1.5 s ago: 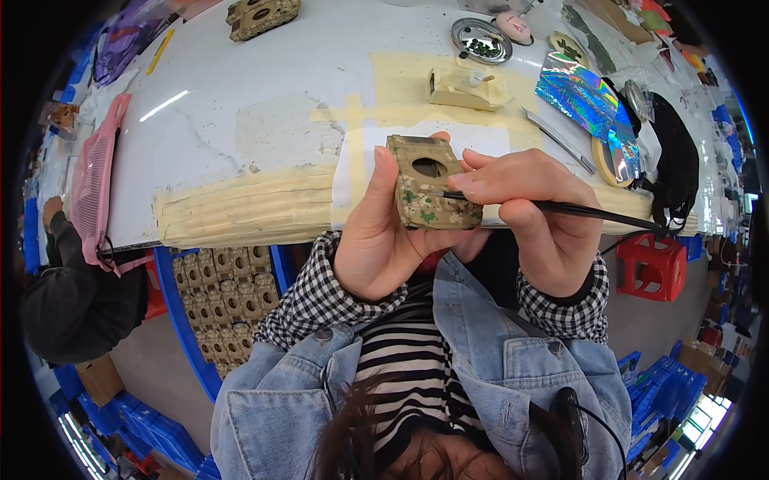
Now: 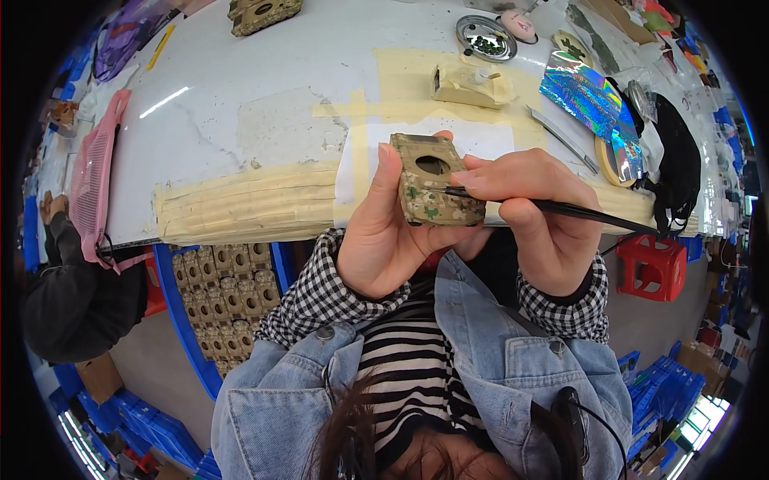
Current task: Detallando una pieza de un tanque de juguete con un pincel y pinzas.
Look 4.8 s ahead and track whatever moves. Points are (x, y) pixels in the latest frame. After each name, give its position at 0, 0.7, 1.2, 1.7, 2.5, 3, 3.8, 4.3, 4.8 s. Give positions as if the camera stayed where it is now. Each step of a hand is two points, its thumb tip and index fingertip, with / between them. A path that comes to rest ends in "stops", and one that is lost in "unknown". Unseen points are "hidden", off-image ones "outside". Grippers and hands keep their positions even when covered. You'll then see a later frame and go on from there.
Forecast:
black tweezers: (547, 205) (545, 203) (544, 203) (543, 202) (543, 201) (543, 201) (556, 124) (552, 119) (545, 169)
small glue applicator with tape handle: (491, 76) (491, 76) (491, 76) (491, 76) (491, 76) (491, 76) (491, 76) (500, 72) (488, 153)
right hand: (488, 208)/(480, 183) (491, 207)/(479, 183) (488, 205)/(479, 185) (486, 204)/(477, 184) (490, 202)/(478, 182) (487, 202)/(477, 182) (524, 87)/(528, 75) (522, 77)/(531, 69) (499, 148)/(492, 136)

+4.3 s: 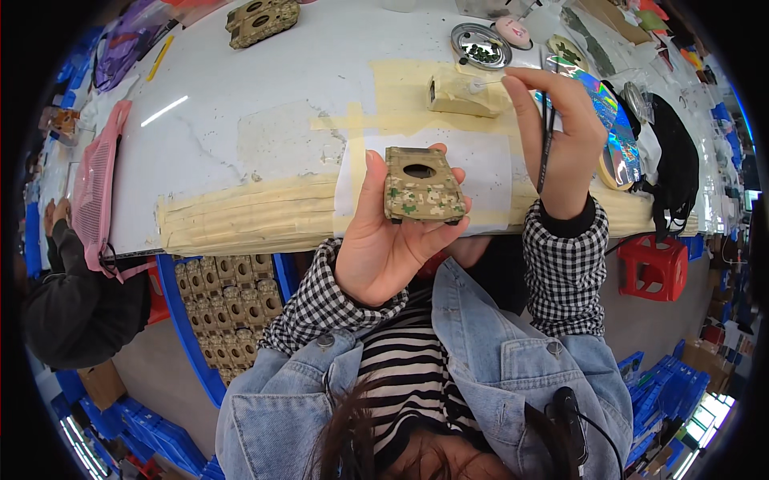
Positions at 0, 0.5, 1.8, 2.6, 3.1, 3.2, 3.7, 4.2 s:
camouflage toy tank hull: (422, 184) (427, 185) (410, 185) (396, 185) (399, 185) (399, 184) (401, 184) (425, 190)
black tweezers: (547, 127) (539, 178) (529, 110) (546, 200) (544, 201) (544, 201) (549, 197) (566, 206)
small glue applicator with tape handle: (494, 82) (483, 165) (489, 77) (487, 85) stops
left hand: (356, 158)/(443, 150) (358, 158)/(445, 153) (346, 156)/(431, 142) (330, 155)/(419, 137) unknown
right hand: (516, 85)/(525, 77) (493, 160)/(487, 147) (503, 77)/(509, 64) (520, 196)/(507, 192) (516, 197)/(504, 190) (517, 195)/(504, 191) (527, 190)/(510, 189) (534, 210)/(505, 190)

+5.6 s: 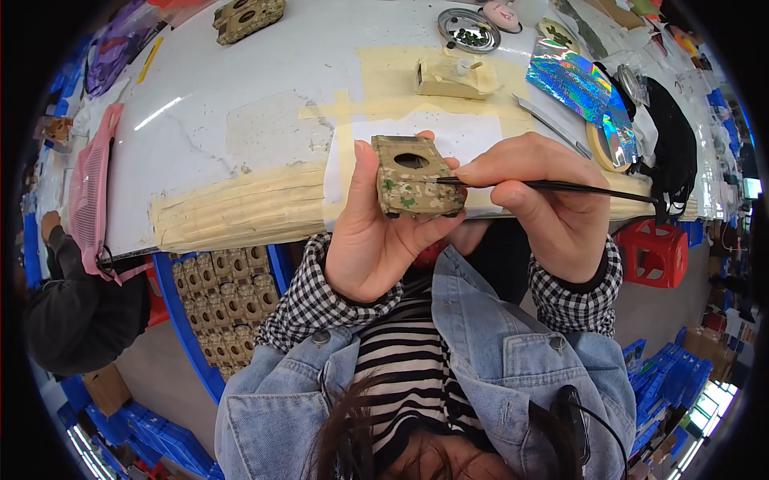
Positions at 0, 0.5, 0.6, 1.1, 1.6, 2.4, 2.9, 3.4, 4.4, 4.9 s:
camouflage toy tank hull: hidden (416, 175) (416, 175) (412, 173) (409, 172) (406, 171) (410, 174) (402, 172) (385, 167) (389, 168)
black tweezers: (543, 185) (542, 186) (541, 186) (540, 181) (577, 128) (584, 132) (534, 158) (530, 157) (540, 188) (535, 183)
small glue applicator with tape handle: (473, 66) (473, 66) (473, 66) (473, 66) (473, 66) (521, 80) (480, 144) (473, 143) (463, 61) (463, 61)
right hand: (486, 193)/(475, 172) (486, 197)/(474, 172) (487, 195)/(475, 170) (482, 190)/(473, 169) (540, 94)/(534, 82) (536, 90)/(541, 75) (487, 136)/(480, 128) (485, 135)/(476, 128) (508, 186)/(500, 171) (507, 178)/(495, 175)

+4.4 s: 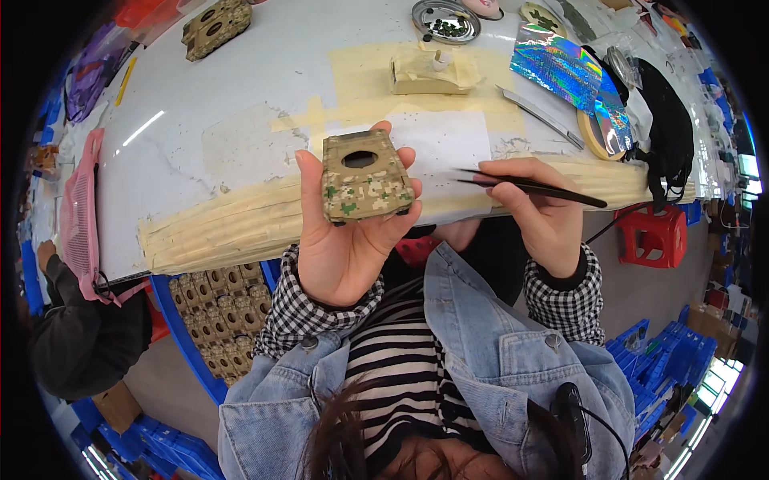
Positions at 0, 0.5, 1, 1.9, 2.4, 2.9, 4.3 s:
camouflage toy tank hull: (364, 175) (368, 176) (369, 176) (390, 180) stops
black tweezers: (531, 186) (526, 180) (525, 180) (564, 170) (541, 152) (543, 162) (539, 233)
left hand: (287, 157)/(388, 128) (290, 158)/(390, 127) (297, 156)/(386, 126) (316, 155)/(406, 137) (313, 157)/(410, 140) (313, 157)/(412, 142) (322, 154)/(405, 139)
right hand: (496, 186)/(487, 170) (495, 177)/(482, 173) (493, 178)/(480, 174) (538, 181)/(491, 163) (498, 161)/(465, 158) (494, 177)/(462, 164) (459, 239)/(450, 196)

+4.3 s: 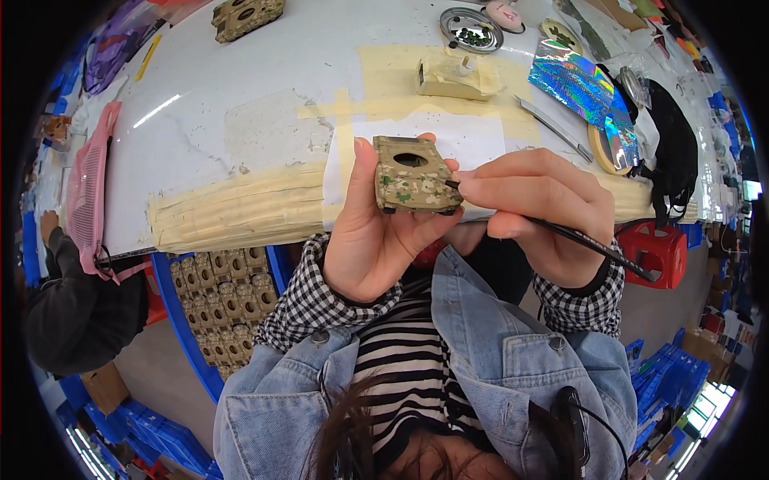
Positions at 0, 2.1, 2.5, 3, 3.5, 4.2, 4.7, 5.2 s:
camouflage toy tank hull: (415, 174) (413, 173) (413, 172) (414, 172) (413, 172) (399, 170) (395, 168) (399, 174)
black tweezers: (553, 227) (547, 232) (548, 231) (549, 227) (556, 218) (509, 84) (571, 109) (525, 137)
small glue applicator with tape handle: (465, 61) (465, 61) (465, 61) (465, 61) (465, 61) (487, 66) (506, 71) (465, 134)
right hand: (478, 230)/(474, 188) (475, 236)/(474, 190) (476, 234)/(475, 188) (475, 232)/(474, 189) (502, 235)/(493, 178) (472, 65)/(484, 51) (512, 75)/(514, 61) (479, 124)/(465, 124)

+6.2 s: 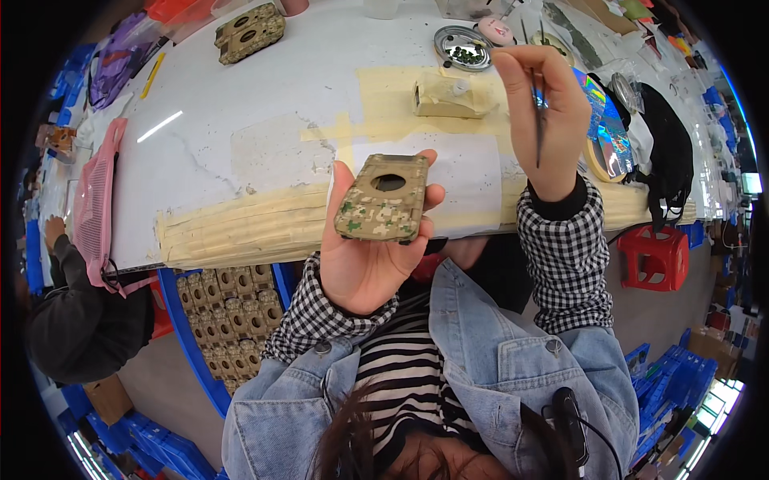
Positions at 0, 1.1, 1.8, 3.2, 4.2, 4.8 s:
camouflage toy tank hull: (383, 198) (344, 189) stops
black tweezers: (538, 96) (525, 160) stops
left hand: (333, 166)/(426, 153) (288, 163)/(388, 131) stops
right hand: (498, 63)/(503, 60) (501, 157)/(488, 156) stops

